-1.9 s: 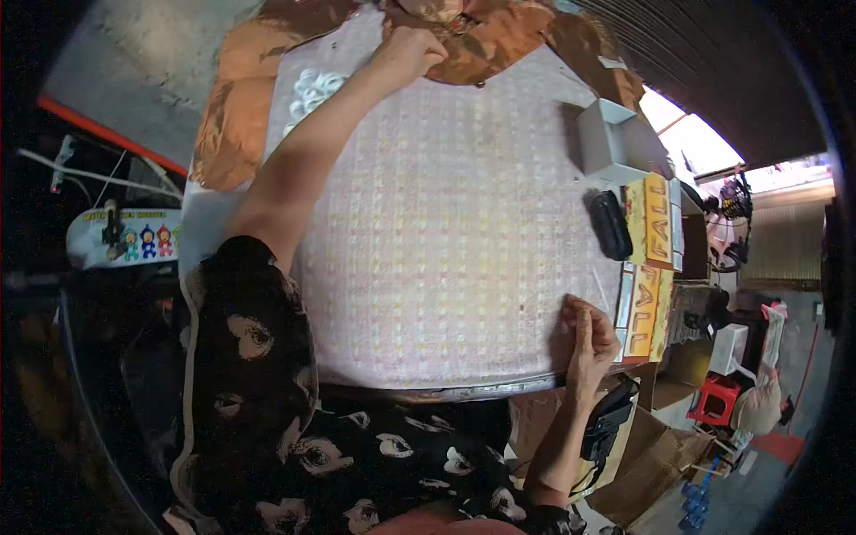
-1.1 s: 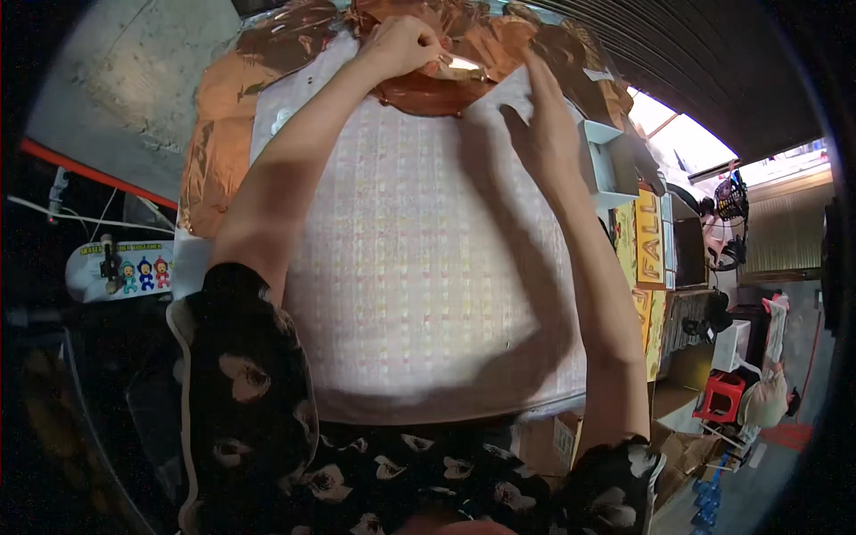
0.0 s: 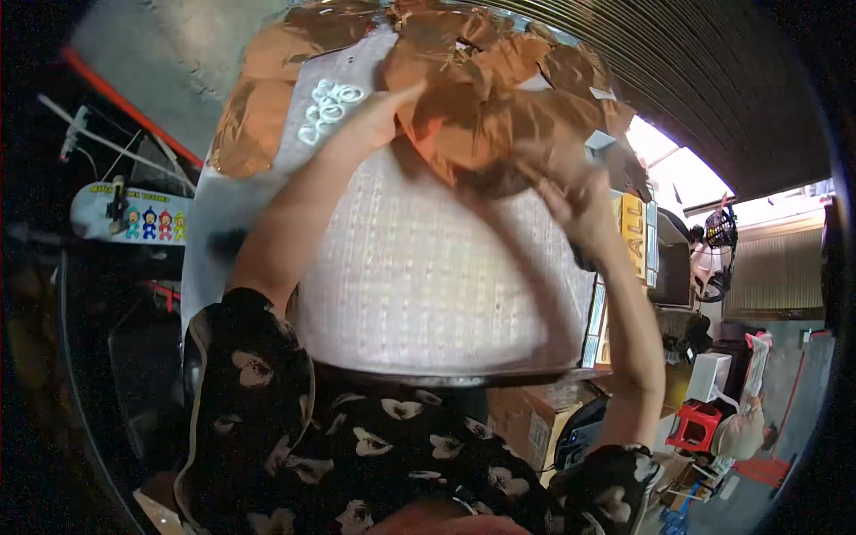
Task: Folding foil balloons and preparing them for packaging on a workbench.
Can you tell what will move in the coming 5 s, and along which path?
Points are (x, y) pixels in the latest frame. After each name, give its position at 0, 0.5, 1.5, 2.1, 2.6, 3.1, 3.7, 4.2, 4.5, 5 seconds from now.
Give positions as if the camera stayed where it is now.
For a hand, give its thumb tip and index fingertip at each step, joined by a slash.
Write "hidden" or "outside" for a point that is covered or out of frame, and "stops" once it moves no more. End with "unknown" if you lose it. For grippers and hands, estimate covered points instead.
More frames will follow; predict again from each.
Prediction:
copper foil letter A balloon: (488, 131) (459, 244) (421, 239) stops
copper foil letter L balloon: (267, 78) (267, 78) (267, 78) (275, 102) (278, 106) (272, 112) (282, 113) (281, 103) (292, 57) (343, 1)
left hand: (411, 71)/(437, 82) (387, 161)/(380, 158) (360, 105)/(365, 84) (254, 129)/(255, 122) (263, 139)/(264, 132) (242, 149)/(242, 140) (257, 142)/(258, 139) (260, 111)/(258, 117) (247, 74)/(245, 71) (309, 94)/(306, 71)
right hand: (531, 172)/(520, 151) (455, 345)/(453, 303) (425, 287)/(437, 238) (426, 281)/(434, 232) (314, 159)/(288, 124) (271, 112)/(275, 109) (280, 124)/(275, 121) (261, 120)/(267, 116) (289, 70)/(295, 71) outside

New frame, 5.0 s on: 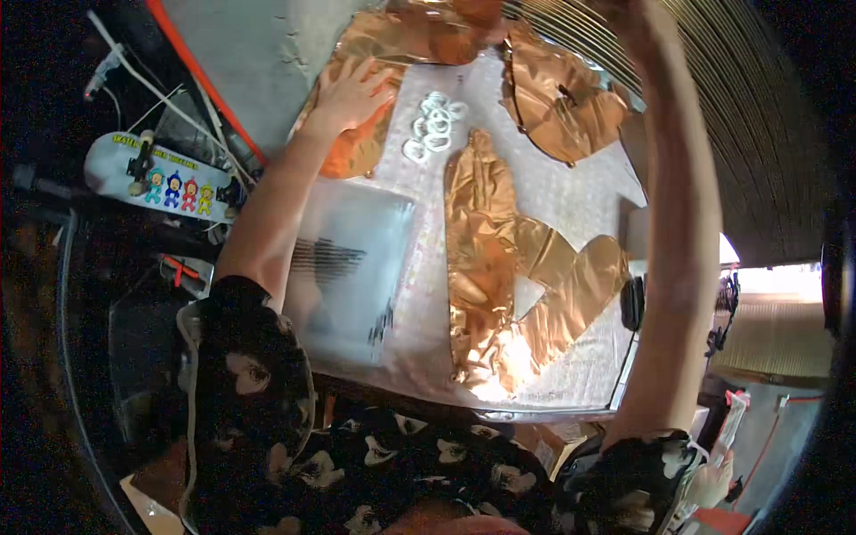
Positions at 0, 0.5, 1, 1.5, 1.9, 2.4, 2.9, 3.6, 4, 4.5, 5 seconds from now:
copper foil letter L balloon: (468, 13) (662, 216) (612, 295) (612, 321) (614, 337) (571, 321) (595, 311) (542, 287) (532, 290) stops
left hand: (396, 98)/(393, 71) (559, 432)/(596, 416) outside (501, 299)/(497, 246) (517, 253)/(497, 284) (578, 211)/(567, 211) (643, 178)/(636, 178) (482, 243)/(478, 203) (469, 293)/(455, 245) (471, 291)/(458, 242) (476, 295)/(464, 247)
right hand: outside (685, 284)/(692, 251) (642, 364)/(652, 342) (646, 379)/(651, 354) (645, 390)/(649, 363) (600, 410)/(607, 397) (568, 412)/(576, 402) (547, 348)/(567, 313) (534, 304)/(548, 272) stops

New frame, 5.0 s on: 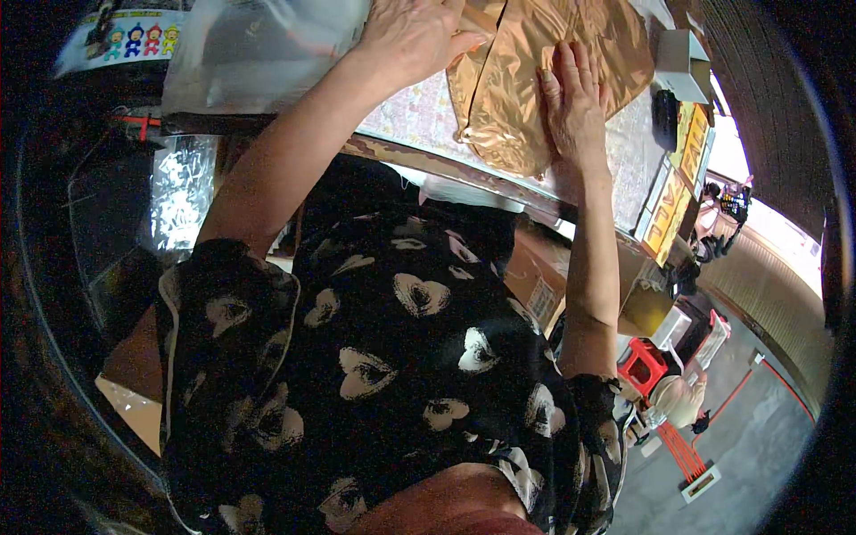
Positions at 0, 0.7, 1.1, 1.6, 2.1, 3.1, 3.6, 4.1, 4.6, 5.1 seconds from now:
copper foil letter F balloon: (685, 8) (685, 8) (685, 8) (685, 8) (687, 35) (695, 51) (698, 13) hidden hidden (735, 75)
left hand: (476, 36)/outside (491, 66)/(497, 46) (500, 36)/(507, 26) (704, 105)/(700, 98) (694, 99)/(691, 95) (722, 74)/(712, 56) unknown
right hand: (545, 73)/(564, 43) (535, 74)/(559, 45) (589, 120)/(616, 86) (648, 263)/(654, 249) (649, 276)/(650, 266) (716, 99)/(718, 97) (689, 51)/(691, 36) (678, 53)/(681, 41) unknown

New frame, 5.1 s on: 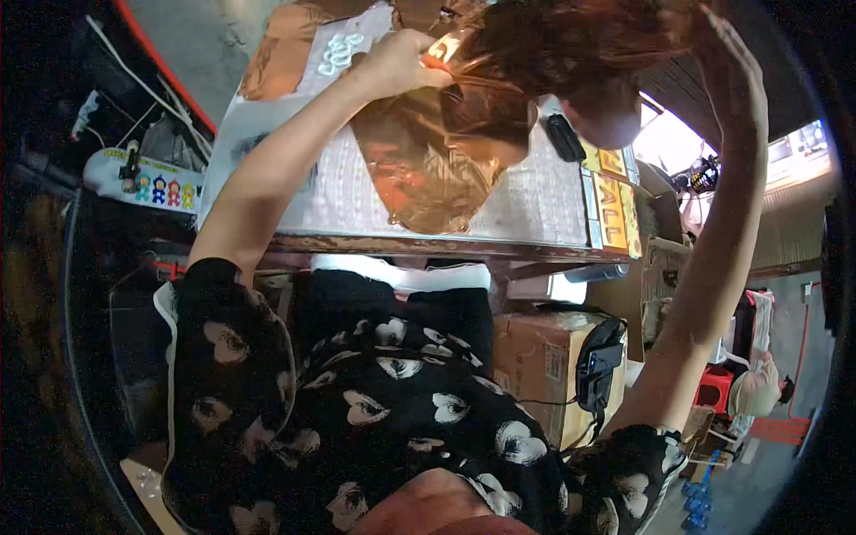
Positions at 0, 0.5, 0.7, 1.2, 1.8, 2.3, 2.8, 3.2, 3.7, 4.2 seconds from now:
copper foil letter F balloon: (562, 53) (565, 73) (481, 140) (453, 138) (461, 150) (450, 156) stops
left hand: (445, 82)/(439, 66) (430, 5)/outside (424, 41)/(430, 39) (388, 79)/(386, 61) (445, 115)/(441, 101) (377, 115)/(377, 108) (372, 115)/(370, 120) (390, 139)/(389, 137) (398, 151)/(395, 151) (405, 162)/(401, 145)
right hand: (694, 31)/(698, 2) (651, 168)/(653, 141) (523, 214)/(522, 203) (464, 216)/(464, 206) (464, 229)/(465, 222) (459, 210)/(454, 164) (458, 163)/(451, 136) (458, 161)/(451, 135) (449, 164)/(444, 136) (449, 162)/(444, 134)

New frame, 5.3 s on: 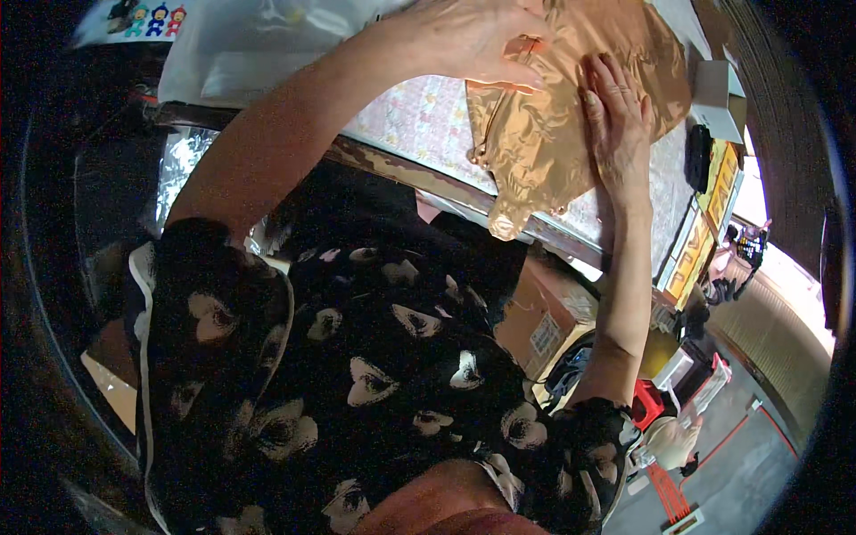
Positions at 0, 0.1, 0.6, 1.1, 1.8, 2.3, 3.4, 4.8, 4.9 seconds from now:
copper foil letter A balloon: (480, 110) (480, 110) (480, 110) (503, 5) (517, 2) (612, 20) (601, 22) (608, 24) (609, 25)
left hand: (537, 87)/(539, 42) (537, 86)/(537, 41) (521, 83)/(528, 44) outside outside (548, 17)/(563, 10) (533, 19)/(557, 8) (552, 56)/outside (552, 58)/outside
right hand: (587, 94)/(593, 60) (585, 93)/(590, 59) (582, 95)/(588, 61) (571, 94)/(582, 59) (561, 94)/(574, 58) (559, 96)/(574, 60) (561, 100)/(575, 66) (500, 168)/(490, 125) (498, 173)/(488, 130)

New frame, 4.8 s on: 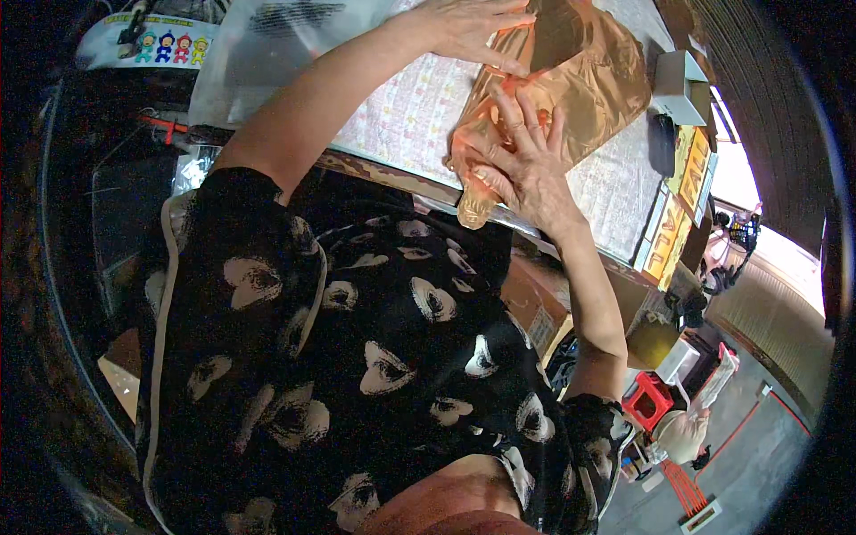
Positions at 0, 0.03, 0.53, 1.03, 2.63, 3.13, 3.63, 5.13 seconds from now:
copper foil letter A balloon: (546, 43) (546, 43) (543, 49) (540, 43) (603, 53) stops
copper foil letter F balloon: (562, 94) (562, 94) (562, 94) (562, 94) (562, 94) (562, 94) (562, 94) (541, 104)
left hand: (514, 73)/(526, 12) (514, 74)/(526, 13) (511, 79)/(525, 11) (504, 72)/(526, 16) (477, 122)/(510, 64) (493, 90)/(511, 57) (541, 48)/(562, 22) (552, 61)/(571, 41)
right hand: (475, 172)/(464, 137) (474, 176)/(463, 141) (473, 169)/(461, 124) (521, 102)/(525, 67) unknown

